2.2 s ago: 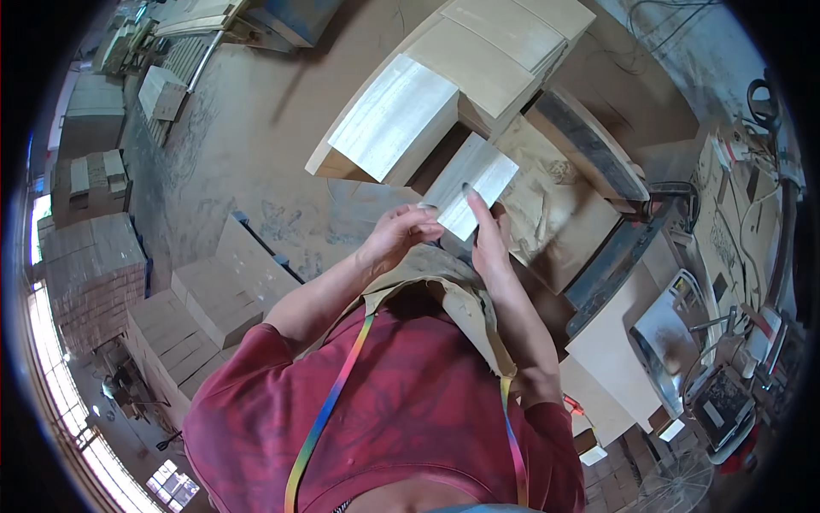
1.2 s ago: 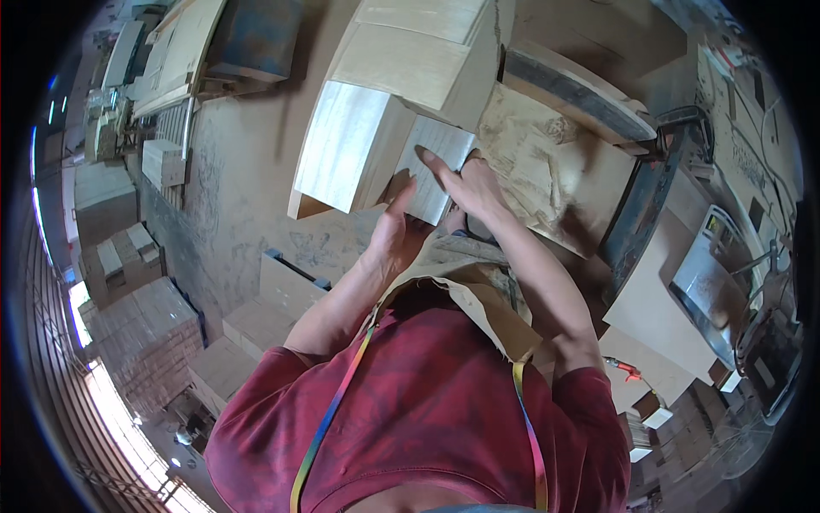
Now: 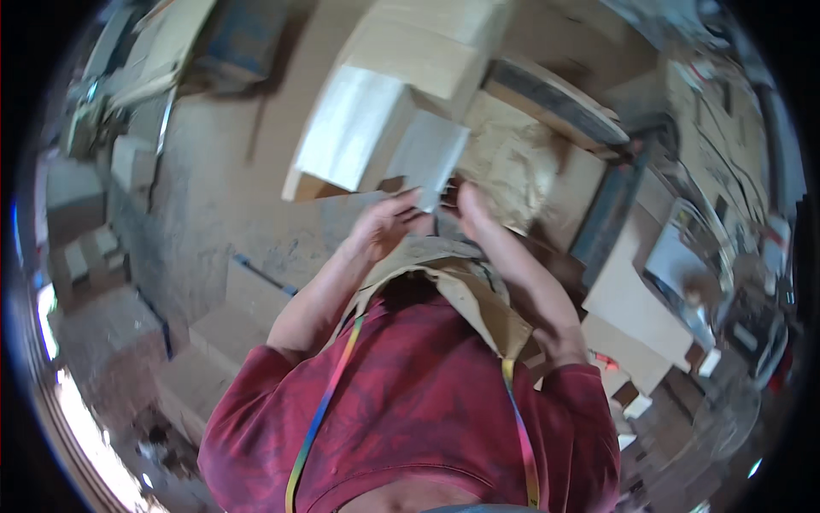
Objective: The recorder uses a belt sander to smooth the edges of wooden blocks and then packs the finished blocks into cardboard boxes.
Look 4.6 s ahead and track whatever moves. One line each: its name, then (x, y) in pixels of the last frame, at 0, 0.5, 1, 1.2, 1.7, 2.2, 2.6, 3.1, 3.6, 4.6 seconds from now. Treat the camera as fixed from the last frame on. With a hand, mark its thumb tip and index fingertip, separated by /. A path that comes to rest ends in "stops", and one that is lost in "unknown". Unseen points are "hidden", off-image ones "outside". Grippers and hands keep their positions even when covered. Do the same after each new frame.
left hand: (411, 195)/(423, 195) (391, 151)/(402, 156) (434, 216)/(437, 215) (453, 249)/(454, 248) (455, 286)/(451, 282) (476, 339)/(473, 333) (519, 326)/(514, 319) (511, 377)/(508, 373) (525, 307)/(523, 300) (510, 297)/(505, 291)
right hand: (453, 176)/(436, 179) (479, 213)/(458, 212) (477, 297)/(469, 292) (437, 356)/(436, 346) (319, 280)/(324, 273) (327, 210)/(331, 198) (345, 283)/(341, 268) (364, 330)/(362, 318) (420, 391)/(419, 384) (583, 336)/(578, 343)

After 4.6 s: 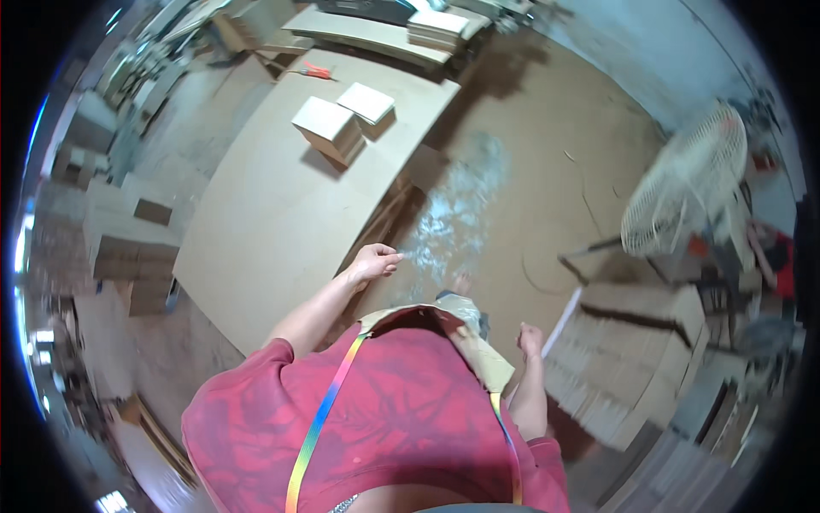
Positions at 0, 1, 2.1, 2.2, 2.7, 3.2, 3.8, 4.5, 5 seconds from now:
stack of pale wooden boards: (437, 28) (440, 72) (429, 121) (422, 128) (422, 130) (438, 91) (438, 85) (445, 61) (435, 93)
left hand: (398, 258)/(398, 260) (418, 160)/(422, 177) (393, 176)/(397, 194) (391, 179)/(391, 200) (395, 164)/(365, 183) (413, 136)/(387, 142) (411, 165)/(383, 164) (393, 165)/(383, 163) (392, 171)/(377, 170)
right hand: (524, 324)/(520, 333) (446, 137)/(445, 146) (406, 161)/(405, 171) (403, 165)/(403, 174) (409, 151)/(405, 163) (434, 125)/(425, 138) (439, 157)/(426, 135) (444, 161)/(432, 143) (482, 142)/(477, 126)

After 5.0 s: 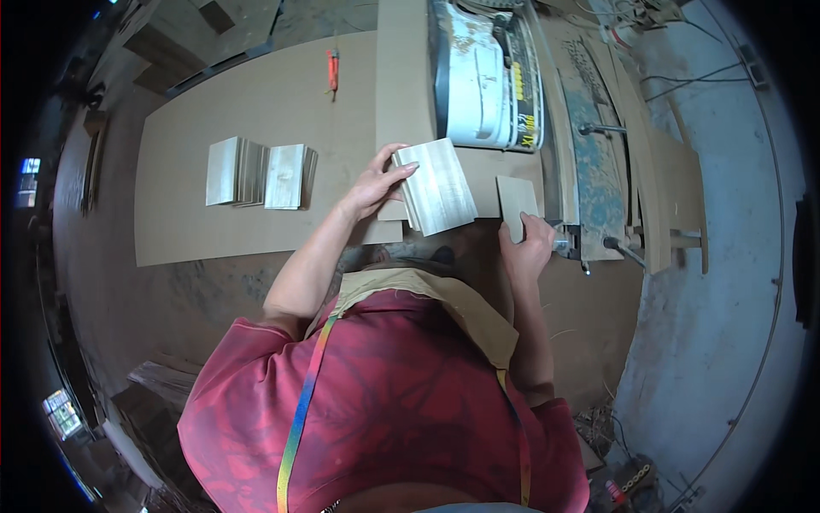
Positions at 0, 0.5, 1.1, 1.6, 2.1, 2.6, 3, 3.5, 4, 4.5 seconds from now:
stack of pale wooden boards: (434, 187) (437, 190) (475, 202) (447, 204) (492, 190) (485, 185) (458, 187) (469, 186) (461, 182) (457, 187)
thin pale wooden board: (518, 206) (525, 184) hidden hidden hidden hidden hidden hidden hidden hidden
thin pale wooden board: hidden hidden (536, 218) (533, 196) hidden hidden hidden hidden hidden hidden
thin pale wooden board: hidden hidden hidden hidden hidden hidden (544, 204) (546, 166) hidden hidden
thin pale wooden board: hidden hidden hidden hidden hidden hidden hidden hidden (538, 186) (535, 166)
left hand: (411, 164)/(411, 148) (423, 174)/(420, 156) (464, 176)/(457, 159) (431, 183)/(430, 167) (469, 155)/(469, 155) (454, 144)/(469, 149) (440, 170)/(439, 151) (459, 167)/(452, 153) (446, 168)/(449, 148) (457, 171)/(445, 157)
right hand: (507, 227)/(522, 214) (506, 182)/(523, 172) (522, 238)/(541, 221) (515, 206)/(533, 192) (492, 208)/(513, 179) (488, 210)/(507, 182) (523, 222)/(543, 209) (481, 197)/(500, 172) (517, 204)/(537, 190) (460, 206)/(479, 182)

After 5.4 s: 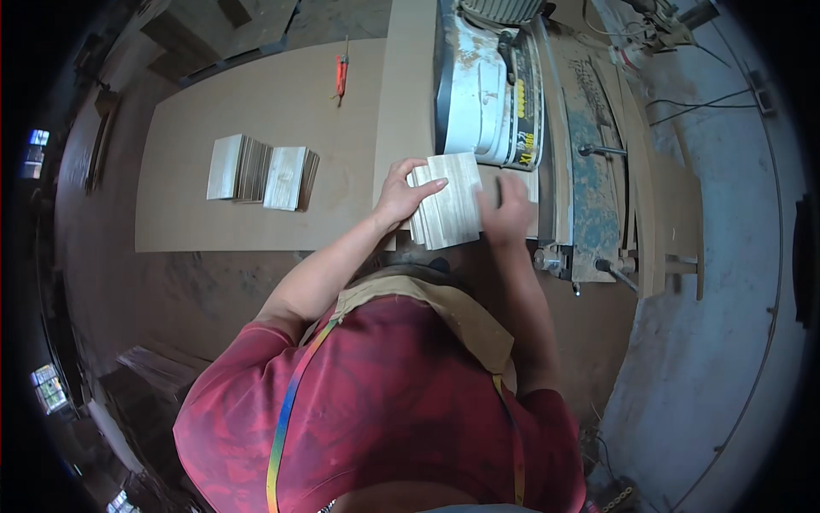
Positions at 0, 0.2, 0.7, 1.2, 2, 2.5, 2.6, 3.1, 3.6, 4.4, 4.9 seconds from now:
thin pale wooden board: hidden (471, 198) (520, 196) hidden hidden hidden hidden hidden hidden hidden hidden
thin pale wooden board: hidden hidden hidden hidden (516, 203) (526, 188) (526, 187) hidden hidden hidden hidden
thin pale wooden board: hidden hidden hidden hidden hidden hidden hidden (466, 183) (522, 193) hidden hidden
thin pale wooden board: hidden hidden hidden hidden hidden hidden hidden hidden hidden (518, 197) (528, 174)
left hand: (434, 181)/(425, 165) (438, 183)/(428, 165) (434, 186)/(427, 167) (421, 155)/(431, 157) (427, 185)/(418, 163) (446, 181)/(432, 156) (445, 177)/(430, 153) (448, 176)/(430, 153) (429, 195)/(426, 166) (424, 195)/(420, 164) (444, 178)/(431, 160)
right hand: (478, 195)/(502, 174) (464, 228)/(491, 204) (505, 193)/(524, 182) (439, 222)/(465, 194) (496, 200)/(512, 186) (513, 185)/(526, 174) (515, 176)/(529, 165) (460, 205)/(482, 183) (502, 207)/(523, 196) (495, 219)/(518, 204) (445, 217)/(468, 188)

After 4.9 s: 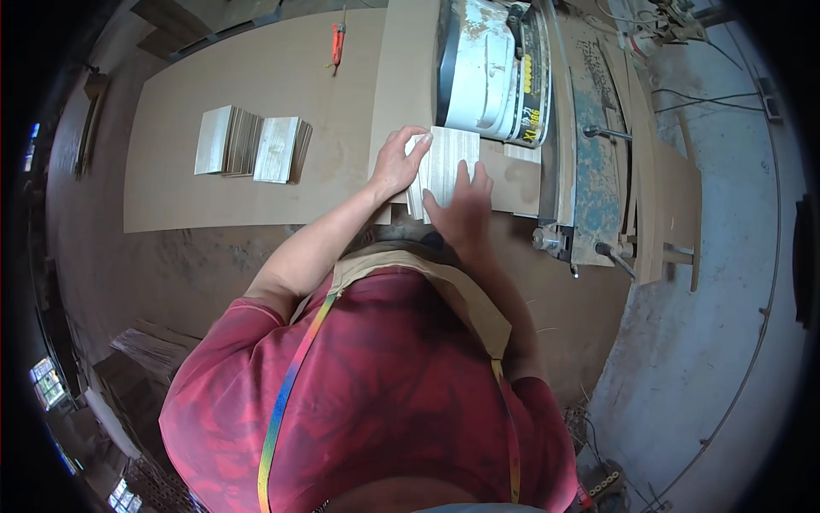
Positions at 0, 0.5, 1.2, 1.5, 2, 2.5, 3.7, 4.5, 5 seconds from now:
stack of pale wooden boards: (436, 173) (433, 174) (438, 169) (434, 175) (434, 176) (423, 175) stops
thin pale wooden board: (455, 164) (518, 172) hidden hidden hidden hidden hidden hidden hidden
thin pale wooden board: hidden hidden hidden (502, 182) (515, 166) hidden hidden hidden hidden
thin pale wooden board: hidden hidden hidden hidden hidden hidden (441, 186) (505, 198) (516, 158)
left hand: (435, 153)/(423, 135) (424, 164)/(424, 141) (410, 126)/(426, 132) (414, 153)/(422, 141) (424, 166)/(420, 140) (411, 167)/(413, 141) (417, 157)/(411, 145) (408, 161)/(404, 150) (420, 158)/(415, 141)
right hand: (436, 193)/(460, 164) (496, 190)/(517, 175) (425, 191)/(450, 164) (475, 203)/(503, 185) (478, 166)/(499, 151) (491, 198)/(512, 184) (440, 208)/(471, 181) (484, 214)/(505, 196) (437, 185)/(463, 160)

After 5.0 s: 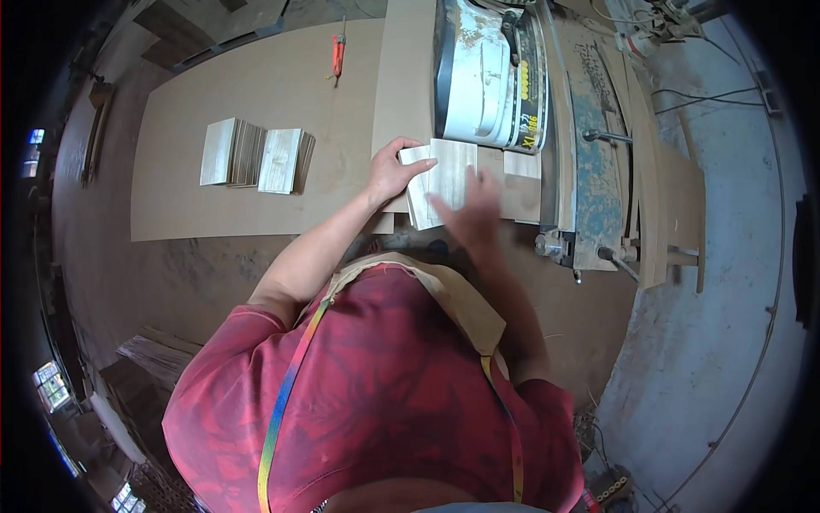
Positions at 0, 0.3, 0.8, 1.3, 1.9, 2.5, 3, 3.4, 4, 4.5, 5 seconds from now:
stack of pale wooden boards: (429, 187) (435, 183) (446, 182) (448, 182) (440, 187) (440, 179) (449, 173) (446, 176) (444, 181) (464, 183) (456, 184)
thin pale wooden board: (452, 177) (516, 195) (527, 168) hidden hidden hidden hidden hidden hidden hidden hidden
thin pale wooden board: hidden hidden hidden (526, 194) (533, 160) hidden hidden hidden hidden hidden hidden
thin pale wooden board: hidden hidden hidden hidden (477, 184) (526, 183) (531, 179) (530, 173) (531, 176) hidden hidden
thin pale wooden board: hidden hidden hidden hidden hidden hidden hidden hidden (462, 170) (500, 186) (537, 180)
left hand: (426, 165)/(420, 148) (426, 168)/(423, 148) (436, 162)/(427, 144) (436, 164)/(430, 150) (436, 168)/(430, 144) (425, 167)/(422, 148) (433, 159)/(431, 143) (431, 162)/(428, 146) (441, 158)/(430, 148) (458, 164)/(454, 149) (440, 161)/(433, 151)
right hand: (443, 192)/(469, 167) (488, 209)/(517, 193) (473, 177)/(494, 162) (502, 212)/(524, 196) (455, 207)/(483, 184) (507, 198)/(522, 183) (513, 181)/(526, 163) (512, 177)/(523, 162) (498, 170)/(528, 162) (480, 216)/(509, 196) (514, 179)/(532, 167)

